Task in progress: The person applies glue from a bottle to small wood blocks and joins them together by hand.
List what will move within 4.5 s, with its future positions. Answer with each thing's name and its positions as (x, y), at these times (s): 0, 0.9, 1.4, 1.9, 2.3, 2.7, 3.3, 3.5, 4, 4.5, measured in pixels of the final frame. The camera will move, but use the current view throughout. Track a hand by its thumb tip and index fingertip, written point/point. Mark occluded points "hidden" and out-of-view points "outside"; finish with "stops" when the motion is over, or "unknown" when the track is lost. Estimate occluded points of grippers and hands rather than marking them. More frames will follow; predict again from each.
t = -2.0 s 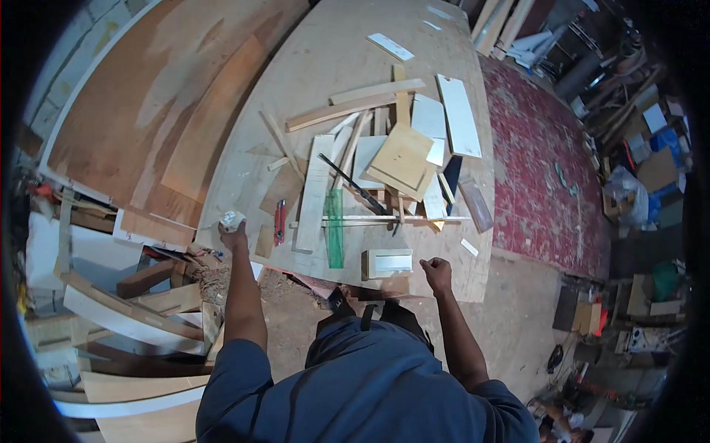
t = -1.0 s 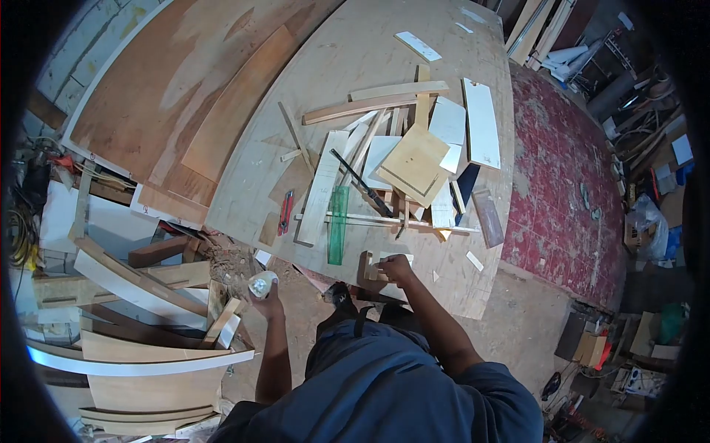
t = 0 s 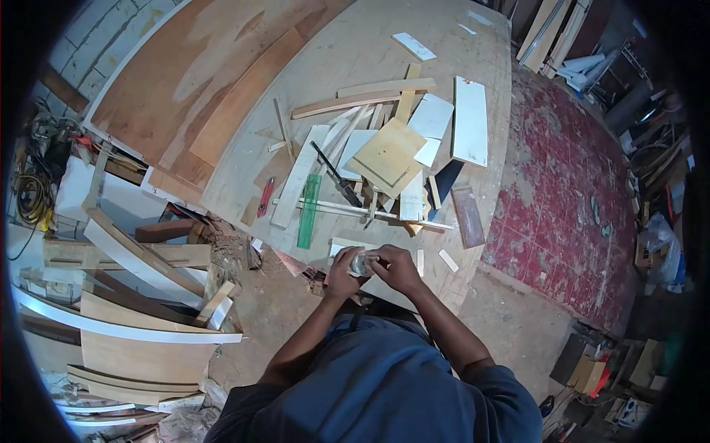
small clear jar of white glue: (359, 265) (326, 273) (316, 278) stops
thin glue applicator stick: (372, 258) (393, 249) (381, 248) (386, 244) (384, 244) (384, 250) (381, 266) stops
left hand: (371, 272)/(360, 248) (339, 280)/(324, 262) (328, 283)/(311, 267) stops
right hand: (371, 264)/(368, 254) (400, 248)/(399, 244) (387, 249)/(388, 243) (392, 246)/(392, 241) (396, 243)/(394, 241) (400, 246)/(398, 245) (389, 262)/(389, 264) stops

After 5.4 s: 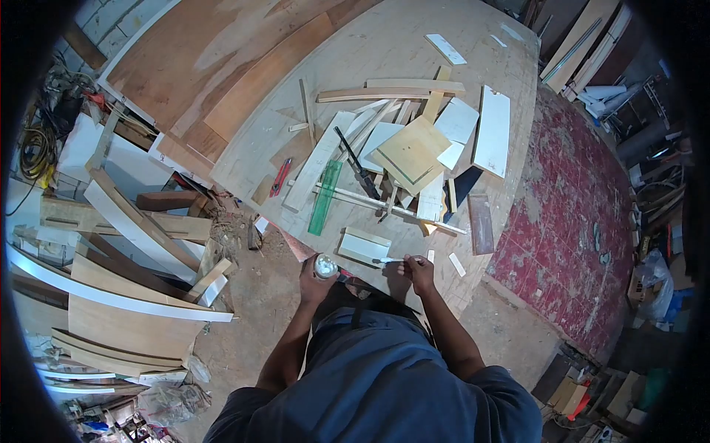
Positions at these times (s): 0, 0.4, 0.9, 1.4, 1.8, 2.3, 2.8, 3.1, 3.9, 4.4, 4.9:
small clear jar of white glue: (325, 266) (325, 267) (325, 267) (324, 268) (323, 267) (307, 260) (283, 242) (279, 241) (279, 243) (279, 238) (283, 235)
thin glue applicator stick: (393, 260) (392, 264) (392, 261) (394, 260) (385, 258) (364, 250) (361, 224) (357, 226) (359, 228) (361, 228) (358, 222)
left hand: (337, 274)/(321, 256) (337, 274)/(322, 257) (337, 274)/(321, 257) (336, 275)/(321, 258) (335, 274)/(320, 257) (317, 268)/(303, 250) (293, 251)/(282, 232) (288, 252)/(280, 232) (287, 255)/(279, 234) (288, 249)/(280, 229) (292, 245)/(284, 224)
right hand: (406, 256)/(405, 259) (403, 258)/(403, 263) (405, 256)/(405, 263) (409, 254)/(407, 262) (400, 252)/(397, 254) (375, 252)/(374, 249) (370, 221)/(369, 220) stops

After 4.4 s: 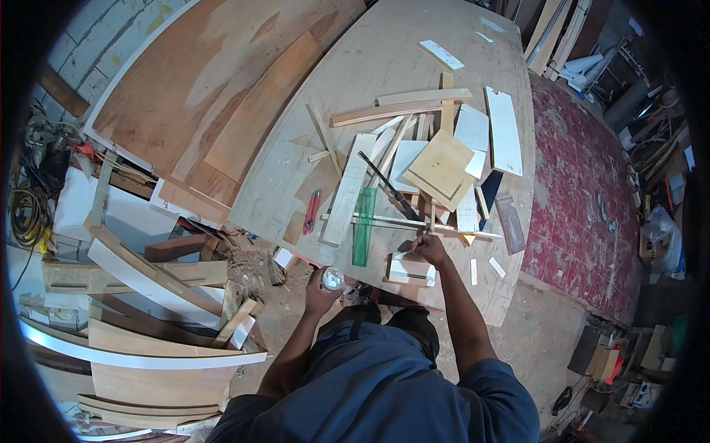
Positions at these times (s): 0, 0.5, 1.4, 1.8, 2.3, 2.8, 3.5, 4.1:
small clear jar of white glue: (332, 279) (335, 275) (347, 277) (347, 277) (347, 277) (348, 277) hidden hidden
thin glue applicator stick: (408, 253) (408, 247) (395, 290) (395, 290) (396, 288) (391, 287) stops
left hand: (343, 288)/(330, 269) (346, 284)/(333, 264) (356, 287)/(345, 266) stops
right hand: (414, 249)/(413, 245) (419, 248)/(418, 243) (404, 298)/(402, 296) (395, 300)/(390, 298) (392, 298)/(392, 298) (388, 298)/(388, 298) (388, 297)/(389, 298) (388, 299)/(383, 299)

